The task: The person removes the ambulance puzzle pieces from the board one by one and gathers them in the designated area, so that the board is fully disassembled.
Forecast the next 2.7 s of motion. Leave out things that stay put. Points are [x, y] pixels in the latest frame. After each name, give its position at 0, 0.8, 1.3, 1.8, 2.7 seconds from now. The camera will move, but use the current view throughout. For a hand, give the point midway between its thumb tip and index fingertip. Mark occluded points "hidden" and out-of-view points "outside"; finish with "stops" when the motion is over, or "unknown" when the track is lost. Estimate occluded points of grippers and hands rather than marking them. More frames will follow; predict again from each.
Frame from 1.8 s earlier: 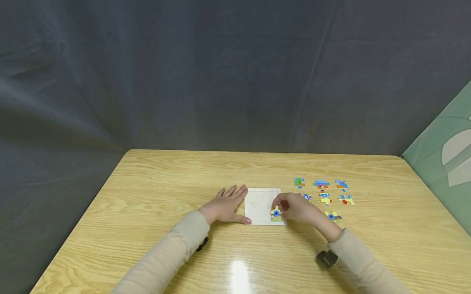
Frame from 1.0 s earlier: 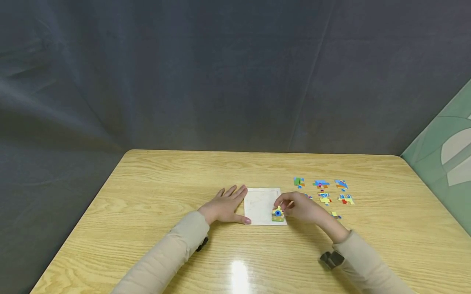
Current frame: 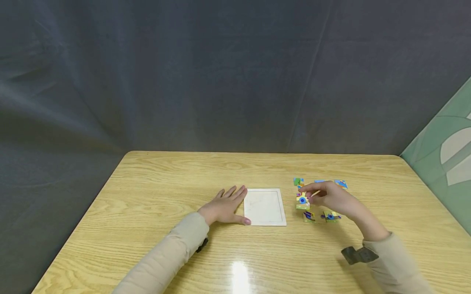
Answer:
yellow puzzle piece with blue wheel: [302, 201] [325, 199] [340, 203] [351, 210] [355, 217]
right hand: [308, 197] [332, 194] [348, 198] [358, 205] [363, 211]

